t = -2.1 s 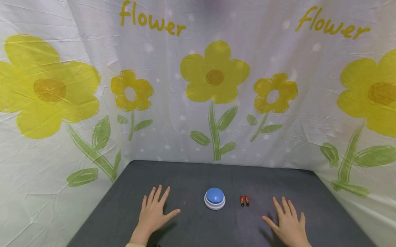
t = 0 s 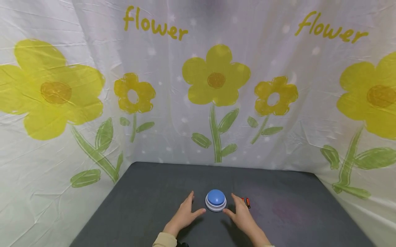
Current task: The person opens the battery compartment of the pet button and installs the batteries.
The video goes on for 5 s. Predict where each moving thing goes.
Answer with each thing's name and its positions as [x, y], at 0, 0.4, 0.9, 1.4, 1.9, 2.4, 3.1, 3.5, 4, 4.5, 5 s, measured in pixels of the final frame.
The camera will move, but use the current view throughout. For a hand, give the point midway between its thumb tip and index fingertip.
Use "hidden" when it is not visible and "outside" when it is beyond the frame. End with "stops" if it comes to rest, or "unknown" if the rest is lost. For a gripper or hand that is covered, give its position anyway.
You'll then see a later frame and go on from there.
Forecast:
white battery cover: hidden hidden hidden hidden hidden hidden hidden [212, 202] [213, 205] [213, 210] [212, 212]
left hand: [195, 199] [202, 199] [205, 198] [207, 201] [207, 203] [206, 199] [203, 195] [204, 198] [203, 198] [204, 205] [206, 207]
right hand: [223, 202] [218, 202] [218, 203] [218, 202] [216, 202] [216, 198] [216, 195] [218, 190] [215, 194] [215, 206] [215, 208]

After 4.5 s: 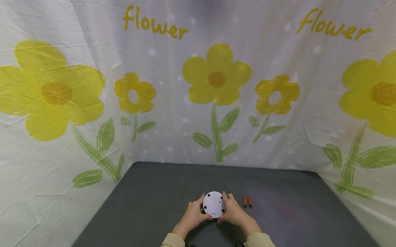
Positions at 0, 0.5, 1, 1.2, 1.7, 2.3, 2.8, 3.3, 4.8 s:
right hand: [216, 205] [217, 207] [217, 207] [217, 205] [212, 211] stops

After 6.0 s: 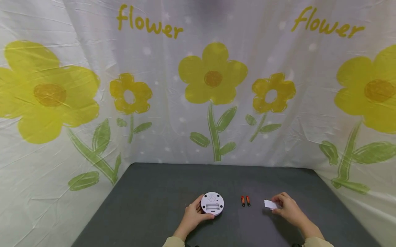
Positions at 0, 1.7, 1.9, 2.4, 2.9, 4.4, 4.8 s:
orange and black battery: [248, 201] [248, 201] [248, 201] [248, 201] [248, 201] [251, 198] [247, 192]
right hand: [267, 206] [273, 205] [267, 201] [250, 203] [244, 203] [251, 199] [246, 192]

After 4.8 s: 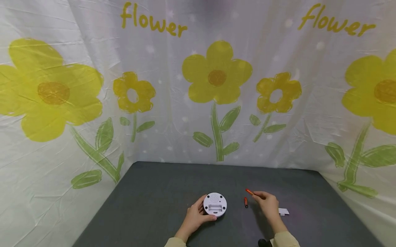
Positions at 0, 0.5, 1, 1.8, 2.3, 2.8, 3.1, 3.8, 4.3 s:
orange and black battery: [251, 193] [238, 192] [224, 199] [217, 207] [215, 207] [215, 207] [215, 207] [214, 207] hidden
right hand: [249, 193] [236, 193] [223, 199] [216, 205] [214, 206] [218, 203] stops

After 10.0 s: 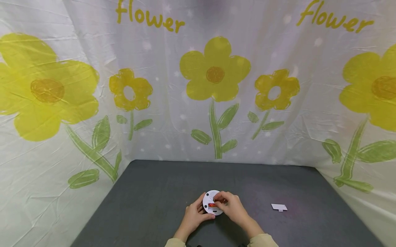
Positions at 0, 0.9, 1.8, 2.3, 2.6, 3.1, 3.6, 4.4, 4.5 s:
orange and black battery: [218, 200] hidden [216, 207] stops
right hand: [211, 201] [206, 208] [212, 198] [211, 198] [212, 198] [211, 199] [212, 200] [227, 195] [233, 195]

